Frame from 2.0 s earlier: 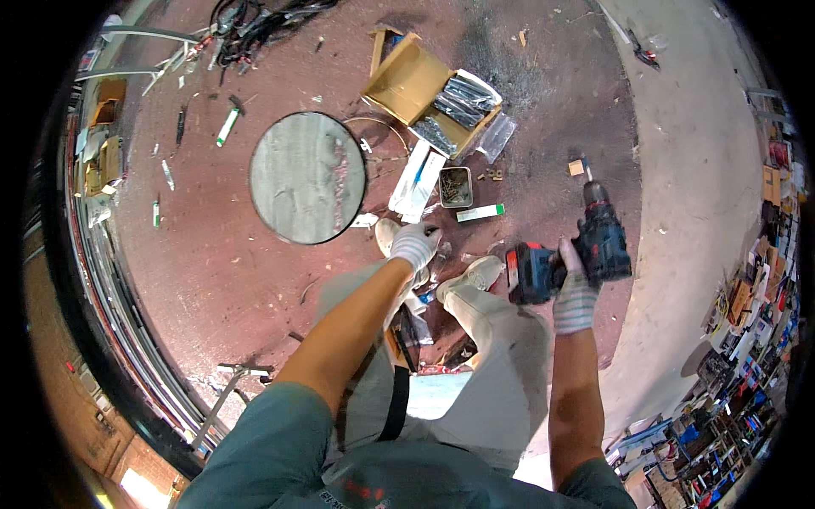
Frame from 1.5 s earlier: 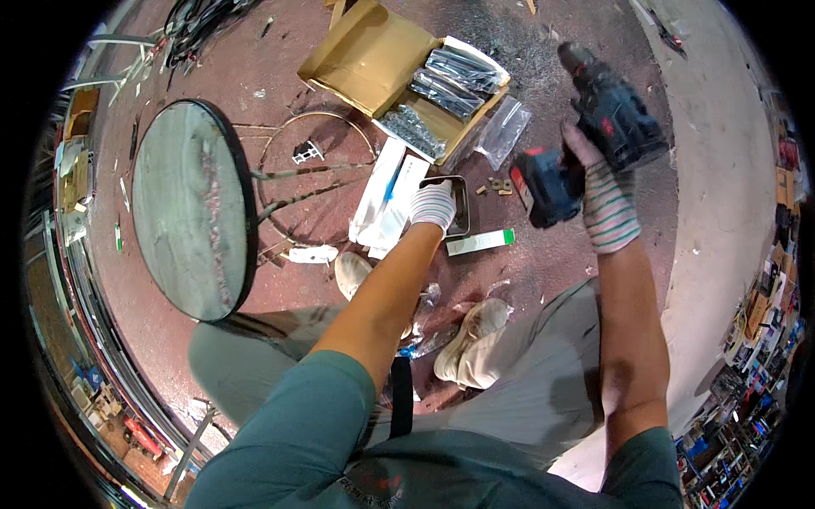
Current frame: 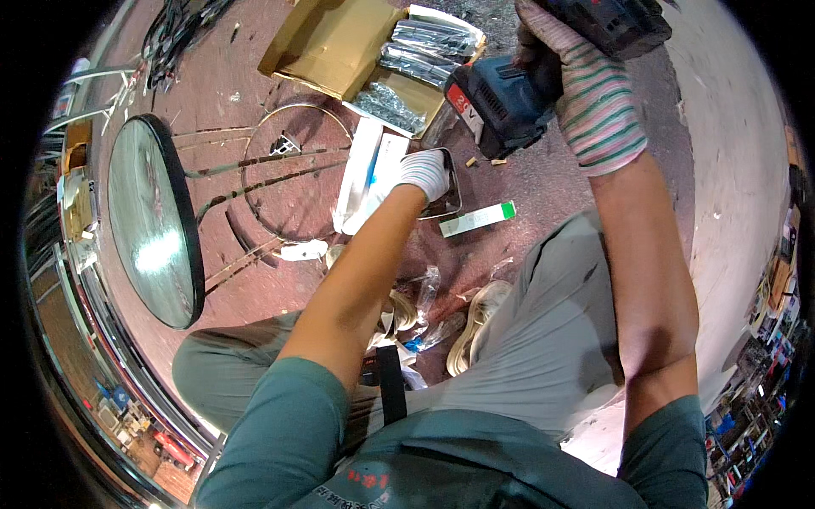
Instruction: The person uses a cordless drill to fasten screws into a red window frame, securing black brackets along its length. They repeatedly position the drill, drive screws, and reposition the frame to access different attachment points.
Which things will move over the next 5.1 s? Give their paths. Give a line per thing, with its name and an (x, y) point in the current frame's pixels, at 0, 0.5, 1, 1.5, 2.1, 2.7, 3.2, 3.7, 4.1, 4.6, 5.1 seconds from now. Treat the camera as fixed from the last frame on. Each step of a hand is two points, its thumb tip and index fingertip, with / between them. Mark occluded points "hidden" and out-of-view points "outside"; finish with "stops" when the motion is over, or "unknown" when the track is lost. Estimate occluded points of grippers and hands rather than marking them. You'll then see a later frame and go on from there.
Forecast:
cordless drill: (548, 70) (549, 78) (565, 89) (547, 81) (557, 84) (549, 91) (546, 94) (540, 104) hidden hidden hidden
left hand: (441, 169)/(437, 167) (424, 164)/(429, 168) (448, 180)/(441, 172) (411, 154)/(421, 157) (430, 171)/(421, 172) (430, 165)/(430, 164) (410, 169)/(415, 167) (422, 163)/(417, 165) (426, 168)/(420, 168) (432, 172)/(426, 162) (412, 169)/(420, 167)
right hand: (528, 5)/(537, 4) (543, 10)/(552, 8) (564, 21)/(571, 24) (548, 11)/(551, 12) (548, 17)/(552, 22) (550, 17)/(553, 21) (544, 18)/(545, 22) (547, 18)/(549, 15) unknown

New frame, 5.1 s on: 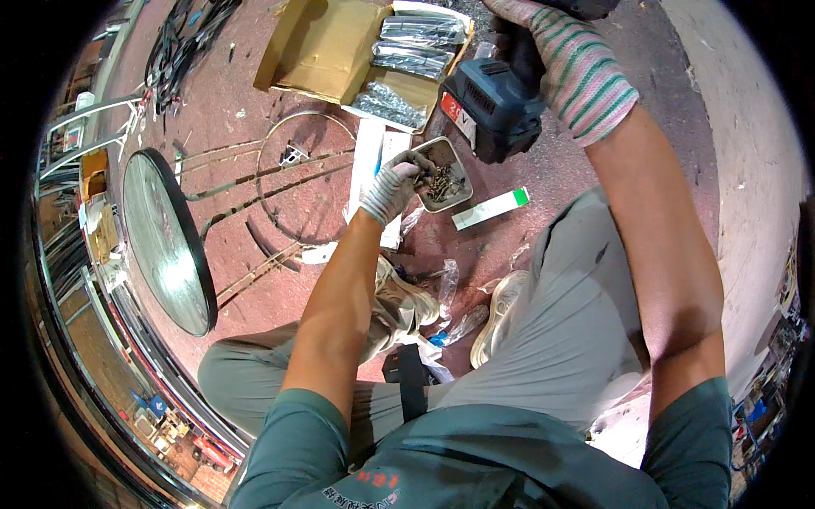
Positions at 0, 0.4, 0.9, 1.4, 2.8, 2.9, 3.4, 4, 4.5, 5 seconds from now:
cordless drill: hidden hidden (519, 88) (502, 14) hidden hidden hidden outside outside outside
handful of screws: (420, 176) (425, 161) hidden hidden hidden hidden hidden outside outside hidden
left hand: (415, 164)/(424, 162) (430, 155)/(424, 157) (431, 153)/(432, 156) (455, 166)/(443, 151) unknown

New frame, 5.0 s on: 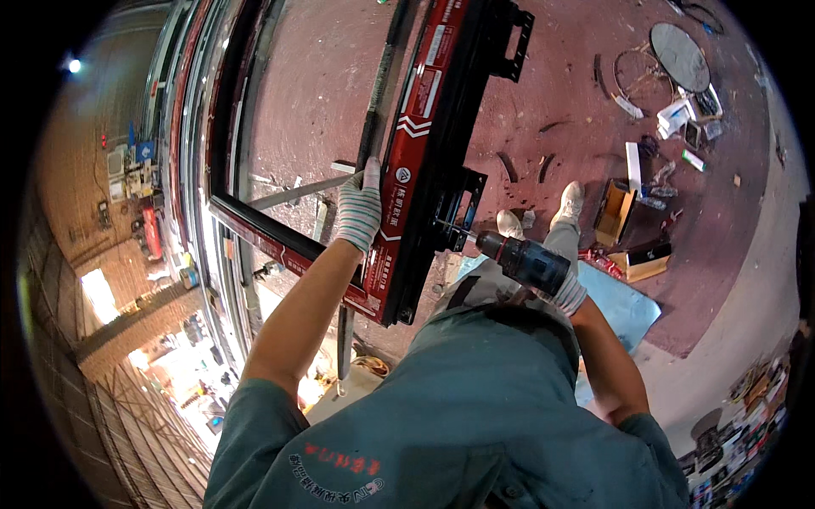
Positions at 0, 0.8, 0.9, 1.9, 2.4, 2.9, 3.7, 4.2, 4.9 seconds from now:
cordless drill: (525, 261) (518, 260) (518, 260) (510, 253) (512, 246) (548, 264) (534, 299) (537, 309) (547, 307)
handful of screws: hidden hidden hidden hidden hidden (346, 199) (393, 253) (405, 251) (415, 246)
left hand: (373, 161)/(387, 177) (376, 162)/(395, 170) (377, 161)/(395, 169) (375, 161)/(395, 169) (374, 160)/(392, 169) (331, 184)/(343, 172) (367, 226)/(376, 211) (374, 230)/(385, 208) (394, 237)/(396, 209)
right hand: (531, 238)/(522, 256) (516, 251)/(508, 247) (515, 249)/(509, 246) (515, 238)/(504, 236) (511, 241)/(502, 240) (530, 269)/(525, 256) (514, 328)/(513, 310) (516, 330)/(516, 313) (525, 319)/(525, 296)

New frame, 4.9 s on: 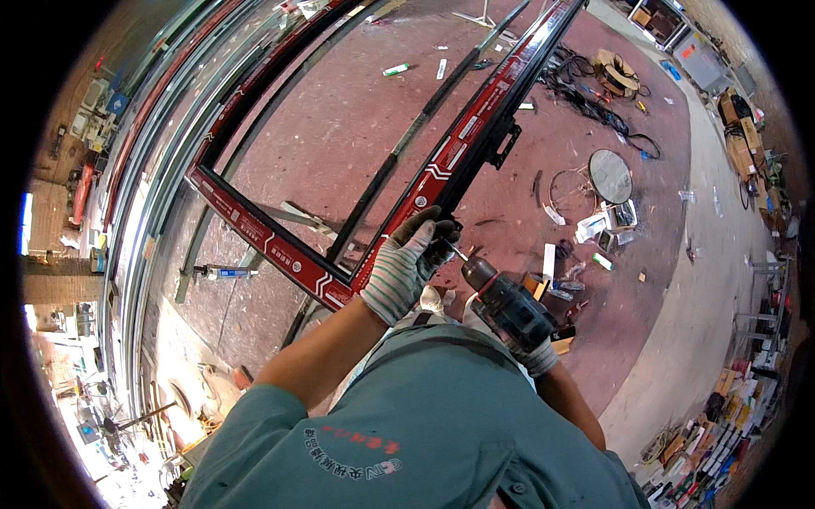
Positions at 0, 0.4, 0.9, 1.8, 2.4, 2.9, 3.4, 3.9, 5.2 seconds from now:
cordless drill: (511, 307) (516, 296) (497, 285) (476, 289) (479, 290) (472, 289) (472, 282) (475, 274) (591, 257)
black hinged bracket: (449, 238) (449, 238) (449, 238) (449, 238) (449, 238) (449, 238) (449, 238) (449, 238) (434, 251)
left hand: (430, 228)/(435, 211) (436, 245)/(440, 225) (394, 161)/(397, 184) (399, 171)/(400, 189) (405, 168)/(406, 189) (402, 167)/(406, 190) (401, 166)/(403, 187) (403, 166)/(406, 187) (432, 270)/(421, 269)
right hand: (494, 316)/(494, 299) (491, 309)/(497, 283) (485, 298)/(485, 285) (470, 290)/(464, 280) (479, 276)/(470, 275) (470, 287)/(463, 285) (472, 274)/(467, 270) (483, 261)/(472, 259) (576, 270)/(567, 256)

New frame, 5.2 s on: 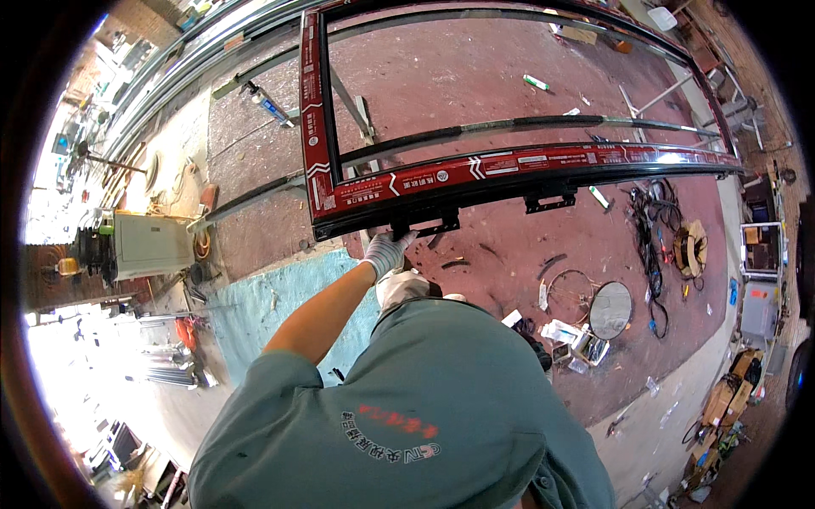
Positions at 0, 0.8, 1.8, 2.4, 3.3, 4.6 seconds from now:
cordless drill: (535, 349) hidden (539, 334) (548, 351) (557, 310) (576, 294)
handful of screws: hidden hidden hidden (503, 284) (544, 228) (572, 209)
left hand: (412, 239)/(405, 231) (406, 212)/(398, 218) (471, 282)/(473, 281) (508, 271)/(507, 280) (558, 220)/(546, 229) (590, 195)/(574, 214)
right hand: (515, 346)/(519, 329) (521, 348)/(524, 332) (516, 342)/(520, 334) (527, 354)/(533, 337) (552, 309)/(557, 295) (567, 290)/(577, 279)

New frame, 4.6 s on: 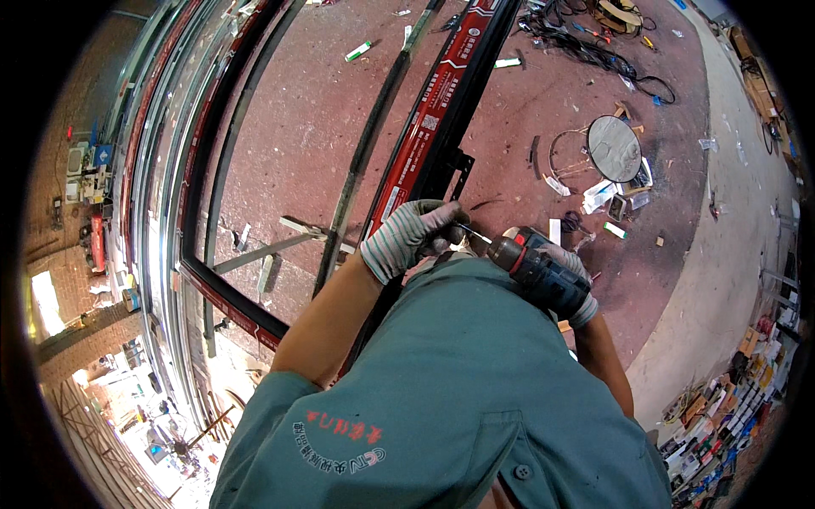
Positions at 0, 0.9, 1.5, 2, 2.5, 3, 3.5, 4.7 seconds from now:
cordless drill: (541, 272) (521, 249) (493, 242) (504, 238) (501, 233) (498, 248) (502, 214) (593, 237)
handful of screws: (452, 227) (360, 174) hidden hidden hidden hidden hidden (478, 209)
left hand: (452, 196)/(462, 221) (359, 153)/(367, 161) (388, 138)/(393, 160) (383, 140)/(394, 164) (382, 141)/(391, 165) (378, 142)/(389, 167) (388, 142)/(389, 162) (469, 200)/(459, 187)
right hand: (529, 278)/(529, 258) (508, 261)/(508, 245) (487, 247)/(480, 241) (492, 243)/(487, 230) (492, 235)/(487, 226) (486, 250)/(480, 244) (501, 208)/(489, 198) (579, 255)/(576, 240)

